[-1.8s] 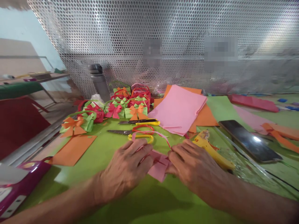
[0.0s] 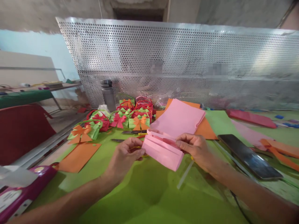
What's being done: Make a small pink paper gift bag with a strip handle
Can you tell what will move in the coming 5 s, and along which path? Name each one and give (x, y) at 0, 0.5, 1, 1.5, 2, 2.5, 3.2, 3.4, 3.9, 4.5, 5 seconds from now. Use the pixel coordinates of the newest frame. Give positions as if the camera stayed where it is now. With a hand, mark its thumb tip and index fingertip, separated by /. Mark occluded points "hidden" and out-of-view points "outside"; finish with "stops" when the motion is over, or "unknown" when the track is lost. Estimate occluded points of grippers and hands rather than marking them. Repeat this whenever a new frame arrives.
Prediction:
small pink paper gift bag with strip handle: (163, 151) (162, 152) (160, 155) (159, 155) (160, 153) (161, 153) (160, 158) (157, 150) (151, 146) (153, 147) (158, 153)
left hand: (146, 151)/(143, 148) (145, 149)/(143, 147) (145, 148)/(140, 147) (146, 148)/(141, 146) (145, 147)/(144, 146) (145, 147)/(142, 147) (145, 148)/(144, 154) (140, 144)/(140, 148) (139, 144)/(140, 147) (145, 151)/(145, 150) (146, 152)/(144, 158)
right hand: (175, 142)/(176, 145) (173, 143)/(173, 145) (172, 149)/(172, 151) (172, 150)/(171, 151) (174, 146)/(170, 142) (174, 144)/(171, 140) (178, 143)/(177, 142) (177, 146)/(179, 151) (175, 149)/(173, 150) (173, 151)/(172, 152) (176, 148)/(174, 148)

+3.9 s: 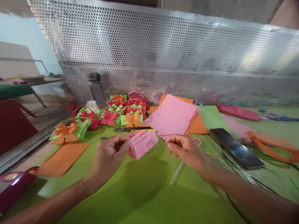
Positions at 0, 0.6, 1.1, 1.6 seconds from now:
small pink paper gift bag with strip handle: (143, 144) (146, 145) (151, 151) (149, 148)
left hand: (131, 142)/(131, 146) (137, 149)/(138, 148) (138, 150)/(136, 156) (135, 149)/(135, 155)

